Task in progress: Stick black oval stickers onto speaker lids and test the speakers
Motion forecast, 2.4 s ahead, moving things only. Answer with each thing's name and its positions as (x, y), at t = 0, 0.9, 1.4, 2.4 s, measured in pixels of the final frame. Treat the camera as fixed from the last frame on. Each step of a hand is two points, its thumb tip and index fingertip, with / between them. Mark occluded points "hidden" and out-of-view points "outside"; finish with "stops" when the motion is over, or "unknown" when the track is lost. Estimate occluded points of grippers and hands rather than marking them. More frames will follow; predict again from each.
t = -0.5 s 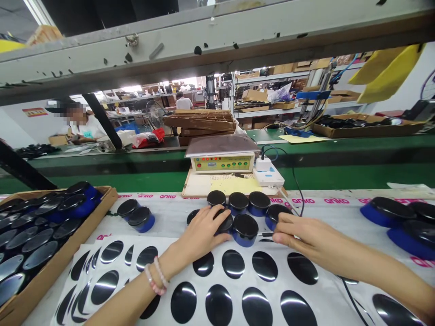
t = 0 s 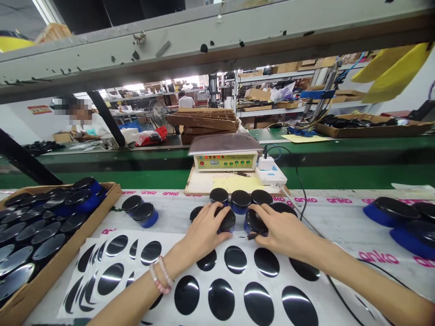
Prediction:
black test cable with plug: (326, 276) (291, 253) (268, 234) (277, 243)
blue speaker with black lid: (219, 197) (220, 198) (218, 188) (157, 197)
left hand: (228, 236)/(231, 210) (224, 203)/(224, 190) (226, 198)/(217, 174) (166, 195)/(161, 187)
right hand: (257, 232)/(248, 209) (234, 206)/(234, 195) (223, 174)/(221, 172) (233, 193)/(237, 204)

